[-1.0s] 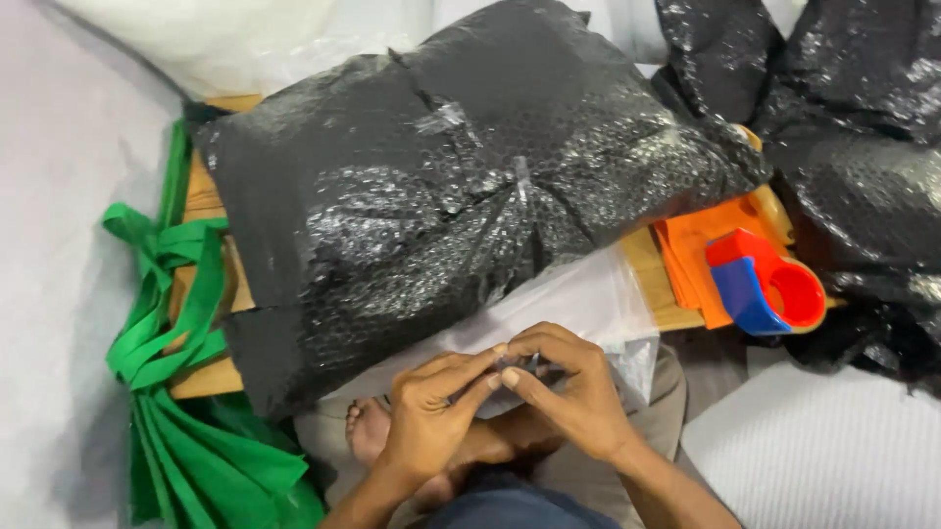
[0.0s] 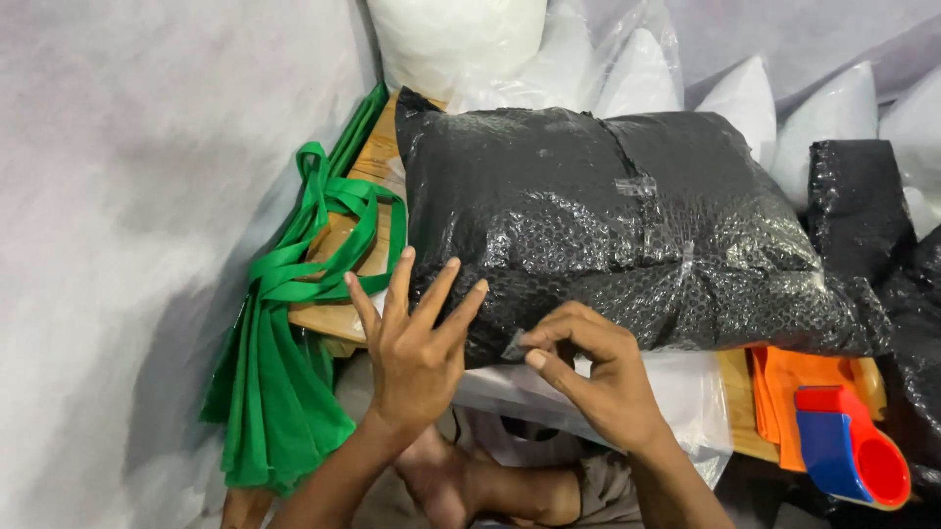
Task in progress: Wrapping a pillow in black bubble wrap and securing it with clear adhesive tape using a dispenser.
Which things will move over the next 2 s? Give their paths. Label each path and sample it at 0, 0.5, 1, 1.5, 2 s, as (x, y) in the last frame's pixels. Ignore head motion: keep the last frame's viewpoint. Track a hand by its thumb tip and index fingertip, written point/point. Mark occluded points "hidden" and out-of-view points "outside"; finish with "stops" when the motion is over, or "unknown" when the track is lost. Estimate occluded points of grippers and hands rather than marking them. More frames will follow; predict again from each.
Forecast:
piece of clear adhesive tape: (516, 345) (476, 275) (470, 270) (479, 276) (481, 280)
left hand: (458, 316)/(490, 292) (456, 299)/(459, 267) (453, 305)/(465, 268) stops
right hand: (527, 352)/(523, 347) (487, 280)/(487, 283) (481, 265)/(482, 266) (480, 261)/(523, 240) (486, 250)/(514, 254)

